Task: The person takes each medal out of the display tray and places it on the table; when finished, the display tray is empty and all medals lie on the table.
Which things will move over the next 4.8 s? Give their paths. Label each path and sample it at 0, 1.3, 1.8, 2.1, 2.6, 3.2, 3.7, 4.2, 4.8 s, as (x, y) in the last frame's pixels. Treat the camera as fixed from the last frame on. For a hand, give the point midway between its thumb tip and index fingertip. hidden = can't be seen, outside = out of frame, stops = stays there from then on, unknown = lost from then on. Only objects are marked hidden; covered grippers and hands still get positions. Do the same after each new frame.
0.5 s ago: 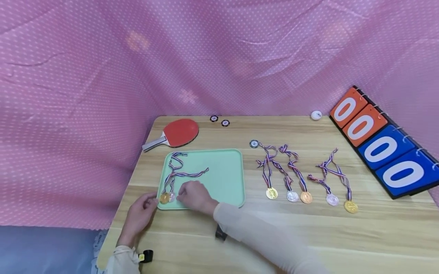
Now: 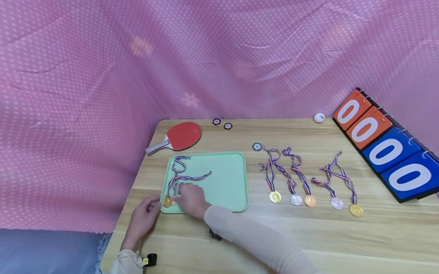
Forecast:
silver medal with striped ribbon: (175, 200) (181, 204) (184, 203) (195, 201) (197, 188) (209, 172) (245, 116) (259, 161) (263, 190)
gold medal with striped ribbon: (168, 202) (168, 202) (168, 202) (168, 202) (179, 202) stops
right hand: (173, 196) (180, 196) (183, 196) (189, 192) (190, 180) (202, 163) (241, 111) (256, 154) (258, 182)

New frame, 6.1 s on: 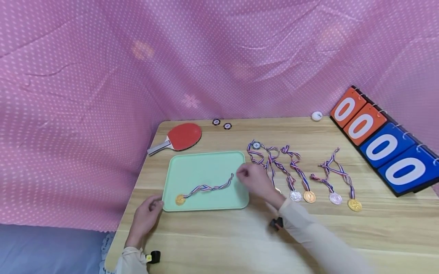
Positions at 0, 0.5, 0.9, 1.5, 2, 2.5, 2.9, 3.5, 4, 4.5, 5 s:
gold medal with striped ribbon: (180, 200) (180, 200) (180, 200) (184, 197) (198, 196) (231, 192) (249, 151) (251, 163) (253, 178) (253, 185) (253, 188)
right hand: (233, 176) (186, 194) (185, 197) (184, 192) (192, 188) (224, 183) (242, 144) (246, 156) (251, 170) (249, 177) (247, 181)

